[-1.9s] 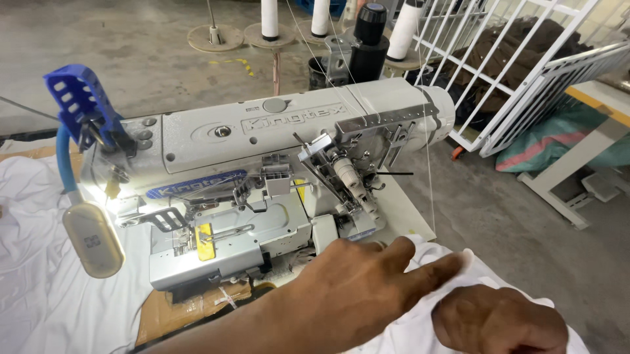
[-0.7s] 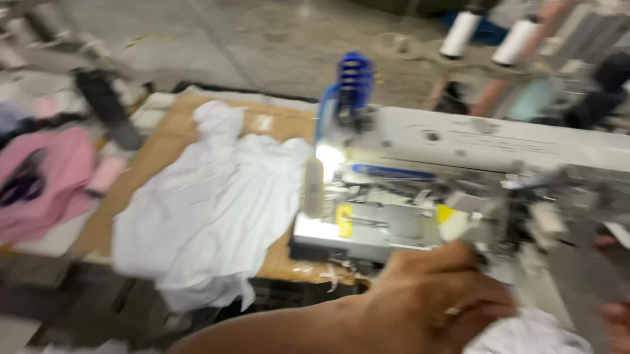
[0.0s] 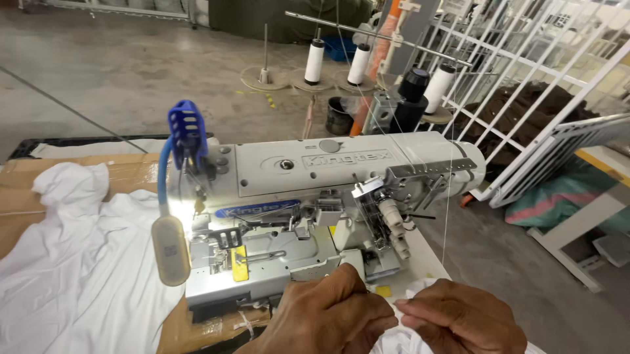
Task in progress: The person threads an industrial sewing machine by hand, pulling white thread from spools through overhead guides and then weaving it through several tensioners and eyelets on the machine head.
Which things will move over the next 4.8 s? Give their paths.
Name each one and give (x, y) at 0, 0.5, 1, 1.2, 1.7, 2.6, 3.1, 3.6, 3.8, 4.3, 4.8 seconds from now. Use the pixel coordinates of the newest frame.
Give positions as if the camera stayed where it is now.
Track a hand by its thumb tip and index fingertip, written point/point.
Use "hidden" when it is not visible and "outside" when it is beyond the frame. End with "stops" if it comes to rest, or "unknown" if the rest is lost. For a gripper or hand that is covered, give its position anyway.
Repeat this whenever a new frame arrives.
white sewing thread: (444, 251) (473, 245) (481, 178) (471, 160) (460, 158) (459, 159) (453, 164) stops
left hand: (395, 314)/(393, 310) (437, 272)/(414, 302) (442, 270)/(417, 298) (424, 295)/(397, 313) (386, 308)/(364, 322) (378, 313)/(357, 327) (400, 284)/(380, 299) (390, 287)/(373, 301) (386, 288)/(365, 305) (377, 294)/(354, 310) (371, 295)/(354, 311)
right hand: (401, 314)/(400, 297) (455, 294)/(454, 287) (496, 170)/(493, 171) (480, 152)/(478, 154) (470, 148)/(467, 150) (467, 152)/(466, 150) (459, 158)/(456, 157) (458, 158)/(456, 156) (461, 156)/(458, 155) (460, 159)/(454, 158) (456, 154)/(454, 156)

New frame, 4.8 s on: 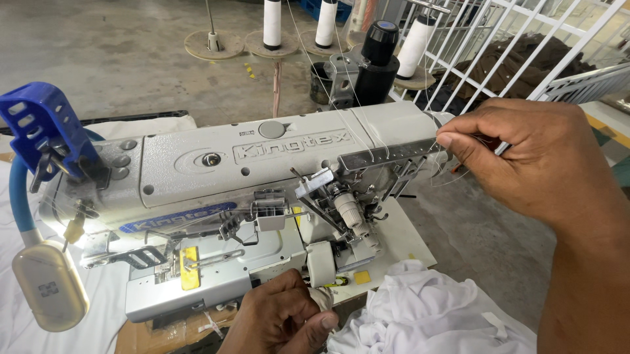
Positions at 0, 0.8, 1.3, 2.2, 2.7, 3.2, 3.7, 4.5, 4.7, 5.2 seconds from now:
white sewing thread: (433, 149) (431, 154) (448, 147) (460, 149) (457, 133) (447, 138) (456, 137) (534, 127) (440, 141) (446, 145)
left hand: (334, 315)/(316, 329) (326, 309)/(308, 327) (396, 170)/(421, 159) (427, 143)/(424, 156) (431, 161)/(425, 144) (424, 139)/(425, 150) (420, 141)/(425, 133) (397, 147)/(417, 160) (399, 145)/(413, 160) (425, 141)/(421, 156)
right hand: (440, 139)/(438, 140) (441, 154)/(434, 145) (447, 159)/(441, 125) (474, 157)/(469, 146) (467, 124)/(472, 125) (456, 135)/(461, 137) (467, 127)/(470, 132) (570, 123)/(572, 120) (559, 148)/(569, 124) (424, 172)/(446, 127)

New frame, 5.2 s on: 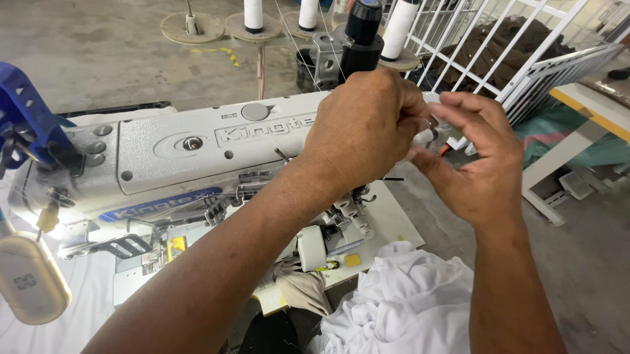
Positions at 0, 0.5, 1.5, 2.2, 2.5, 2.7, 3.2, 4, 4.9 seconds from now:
white sewing thread: (433, 124) (438, 115) (433, 103) (435, 107) (431, 109) (425, 113) (431, 113) (426, 112) (425, 116)
left hand: (411, 120)/(408, 135) (417, 117)/(422, 131) (400, 111)/(411, 120) (407, 116)/(417, 130) (401, 117)/(413, 131) (398, 114)/(408, 126) (411, 117)/(414, 130) (410, 119)/(413, 129) (400, 115)/(412, 125)
right hand: (411, 151)/(433, 106) (450, 114)/(457, 111) (454, 93)/(452, 99) (454, 101)/(451, 105) (445, 102)/(448, 107) (436, 110)/(438, 111) (443, 108)/(444, 112) (432, 115)/(438, 118) (433, 116)/(434, 119)

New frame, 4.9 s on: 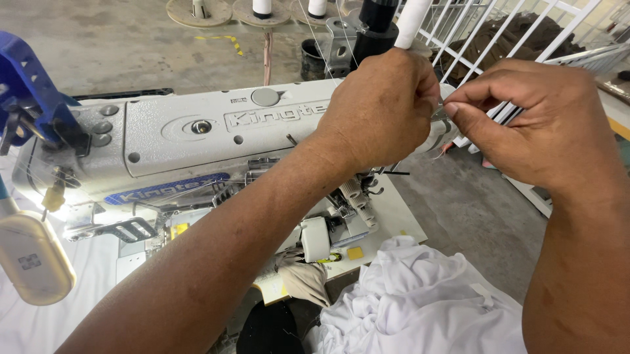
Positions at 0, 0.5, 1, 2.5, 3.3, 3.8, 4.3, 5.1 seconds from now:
white sewing thread: (441, 106) (440, 110) (451, 115) (445, 105) (440, 106) (440, 107) (435, 117) (441, 118)
left hand: (415, 105)/(427, 115) (430, 115)/(432, 124) (411, 113)/(433, 130) (419, 105)/(422, 118) (427, 97)/(427, 112) (429, 102)/(426, 116) (431, 108)/(429, 124) (425, 117)/(431, 123)
right hand: (449, 106)/(450, 110) (446, 117)/(444, 109) (459, 117)/(458, 112) (457, 95)/(461, 103) (450, 94)/(454, 102) (447, 100)/(455, 108) (439, 117)/(437, 112) (434, 155)/(459, 131)

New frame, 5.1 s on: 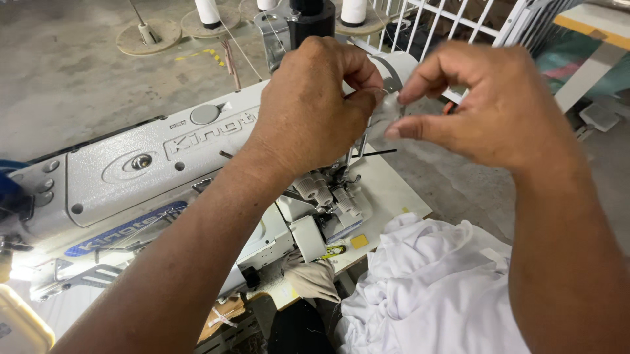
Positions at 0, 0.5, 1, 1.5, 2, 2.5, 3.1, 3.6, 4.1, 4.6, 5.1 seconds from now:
white sewing thread: (383, 91) (390, 92) (391, 86) (383, 83) (381, 80) (382, 80) (393, 75) (397, 83) (396, 77) (397, 79) (395, 73)
left hand: (366, 95)/(375, 100) (368, 94)/(371, 104) (374, 91)/(375, 102) (361, 95)/(370, 87) (355, 85)/(367, 93) (338, 88)/(363, 79) (376, 90)/(376, 87) (374, 94)/(381, 105) (361, 76)/(366, 100) (371, 86)/(375, 101) (363, 81)/(370, 101)
right hand: (387, 133)/(408, 101) (394, 100)/(401, 94) (397, 81)/(404, 74) (390, 69)/(397, 78) (385, 66)/(399, 79) (388, 61)/(399, 72) (402, 54)/(414, 63) (405, 58)/(417, 71) (407, 54)/(421, 64) (404, 57)/(419, 67) (409, 56)/(422, 63)

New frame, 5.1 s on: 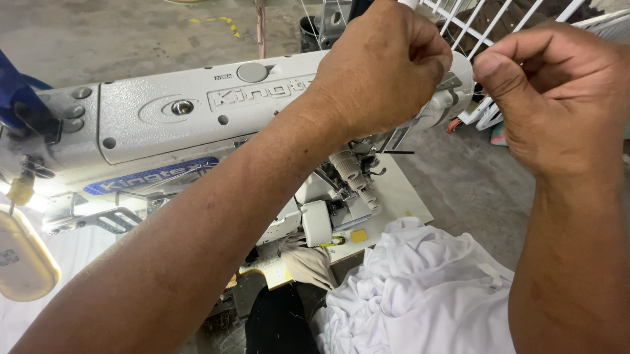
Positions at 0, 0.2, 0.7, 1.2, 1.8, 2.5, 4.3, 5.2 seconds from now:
white sewing thread: (463, 65) (463, 65) (457, 81) (459, 83) (442, 76) (444, 79) hidden (385, 223)
left hand: (431, 66)/(433, 88) (438, 62)/(431, 88) (408, 67)/(420, 67) (422, 59)/(417, 69) (419, 76)/(421, 68) (439, 92)/(421, 85) (444, 324)/(454, 300) (368, 266)/(377, 263)
right hand: (478, 51)/(487, 61) (479, 51)/(486, 61) (477, 52)/(484, 62) (466, 65)/(474, 72) (448, 76)/(455, 79) (448, 81)/(458, 72) (404, 222)/(406, 225) (378, 263)/(371, 252)

